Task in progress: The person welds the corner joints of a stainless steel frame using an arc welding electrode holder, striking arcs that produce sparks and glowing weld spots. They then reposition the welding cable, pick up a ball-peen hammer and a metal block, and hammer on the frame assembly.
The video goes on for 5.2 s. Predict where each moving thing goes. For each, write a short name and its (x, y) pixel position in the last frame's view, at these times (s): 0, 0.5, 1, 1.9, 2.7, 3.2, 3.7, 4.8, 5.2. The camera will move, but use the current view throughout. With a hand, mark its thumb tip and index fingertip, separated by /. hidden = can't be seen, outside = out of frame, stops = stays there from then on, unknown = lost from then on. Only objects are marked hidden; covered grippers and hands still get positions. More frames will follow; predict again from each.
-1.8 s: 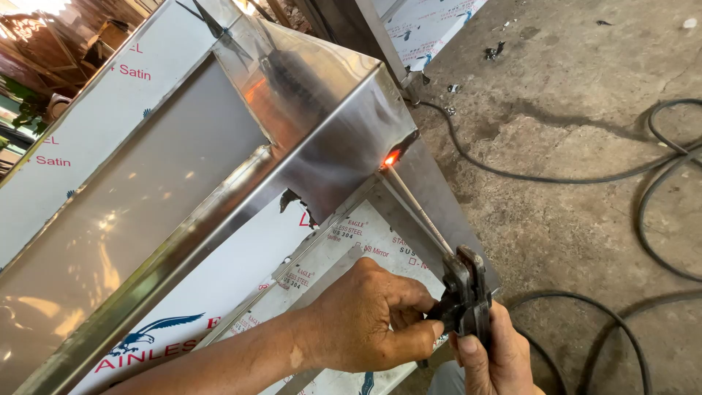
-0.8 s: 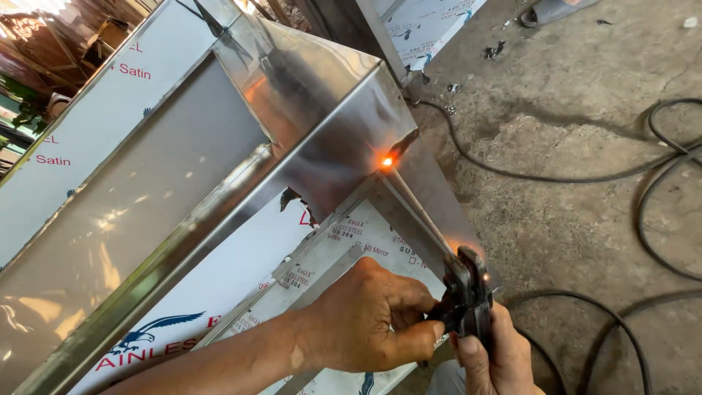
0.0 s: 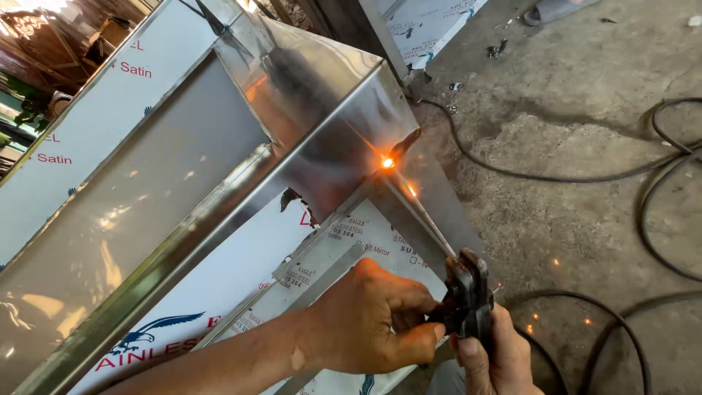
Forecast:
black electrode holder with welding rod: (471, 297) (468, 296) (469, 298) (465, 292) (467, 294) (466, 294) (563, 279) outside outside
black welding cable: (614, 316) (614, 316) (614, 316) (614, 316) (614, 316) (614, 316) (642, 350) (618, 292) (571, 264)
left hand: (433, 335)/(434, 327) (433, 332)/(418, 325) (432, 336)/(433, 326) (431, 329)/(429, 325) (428, 331)/(425, 325) (428, 330)/(421, 322) (429, 301)/(399, 314) (275, 124)/(247, 139) (254, 120)/(244, 125)
right hand: (471, 335)/(465, 300) (467, 333)/(465, 291) (469, 336)/(465, 297) (465, 334)/(464, 296) (467, 336)/(462, 303) (466, 331)/(455, 290) (551, 323)/(542, 301) (690, 273)/(700, 279) outside

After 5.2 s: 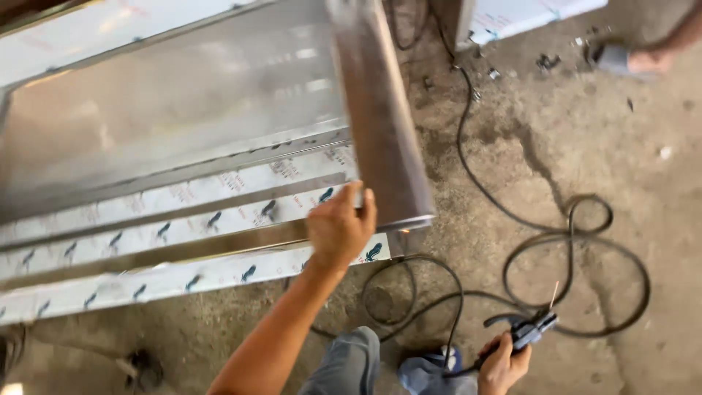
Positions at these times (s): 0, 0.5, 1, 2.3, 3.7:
black electrode holder with welding rod: (530, 330) (437, 319) (315, 304) outside outside
black welding cable: (461, 296) (363, 313) (231, 334) outside outside
left hand: (371, 191)/(363, 185) (384, 184)/(375, 176) (237, 340)/(244, 336) outside outside

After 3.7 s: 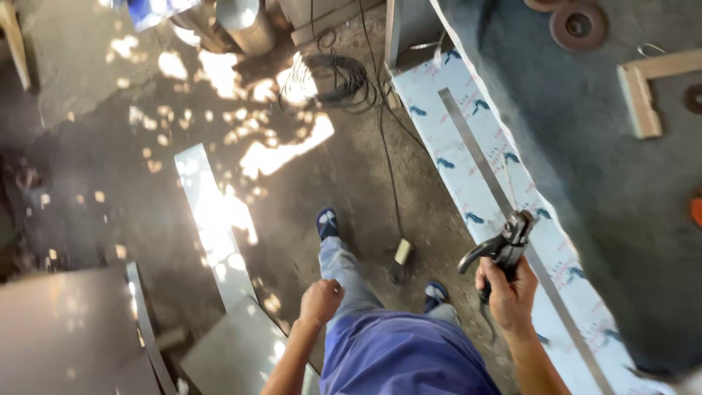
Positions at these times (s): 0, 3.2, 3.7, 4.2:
black electrode holder with welding rod: (507, 247) hidden (381, 51) (384, 24)
black welding cable: (486, 313) hidden (353, 58) (388, 47)
left hand: (342, 287)/(338, 289) (385, 93)/(397, 85) stops

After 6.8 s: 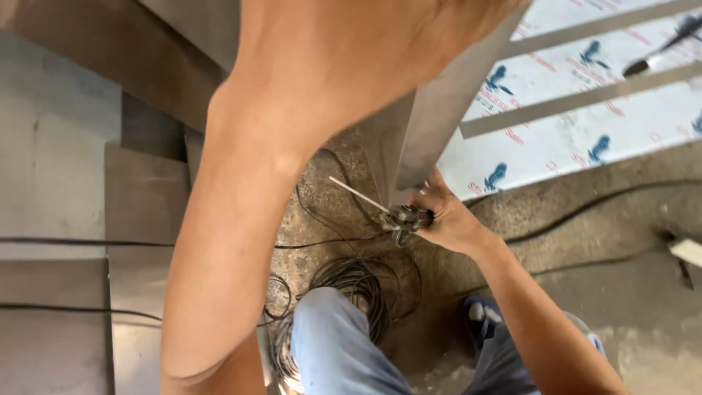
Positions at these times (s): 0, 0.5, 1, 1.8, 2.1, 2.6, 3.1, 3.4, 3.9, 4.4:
black electrode holder with welding rod: (408, 219) (474, 252) (530, 227) (534, 194) (533, 212) (535, 214) (508, 197) (497, 192) (487, 183) (483, 180)
black welding cable: (581, 208) (597, 209) (619, 230) (633, 315) (631, 295) (597, 288) (601, 309) (611, 308) (604, 298) (604, 300)
right hand: (410, 225)/(402, 212) (469, 262)/(457, 255) (516, 261)/(504, 238) (496, 226)/(521, 176) (495, 231)/(523, 189) (486, 245)/(538, 193) (479, 227)/(527, 183) (473, 220)/(521, 181) (465, 213)/(512, 176) (463, 213)/(507, 173)

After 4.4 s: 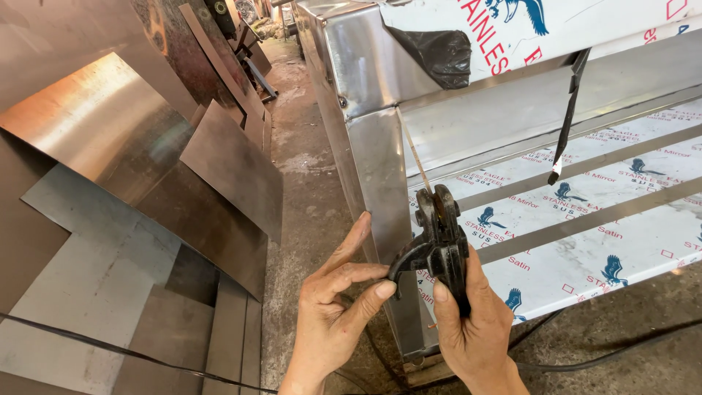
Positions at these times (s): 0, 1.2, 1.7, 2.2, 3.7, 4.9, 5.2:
black electrode holder with welding rod: (443, 245) (449, 243) (452, 242) (468, 240) (463, 243) (456, 238) (454, 236)
black welding cable: (603, 357) (601, 357) (603, 357) (572, 341) (615, 369) stops
left hand: (391, 289)/(389, 277) (394, 292)/(392, 278) (397, 294)/(394, 276) (403, 299)/(397, 280) (403, 292)/(399, 271) stops
right hand: (442, 284)/(467, 243) (446, 285)/(472, 242) (449, 284)/(472, 239) (457, 283)/(476, 238) (457, 284)/(477, 240) (454, 280)/(472, 238) (452, 278)/(470, 234)

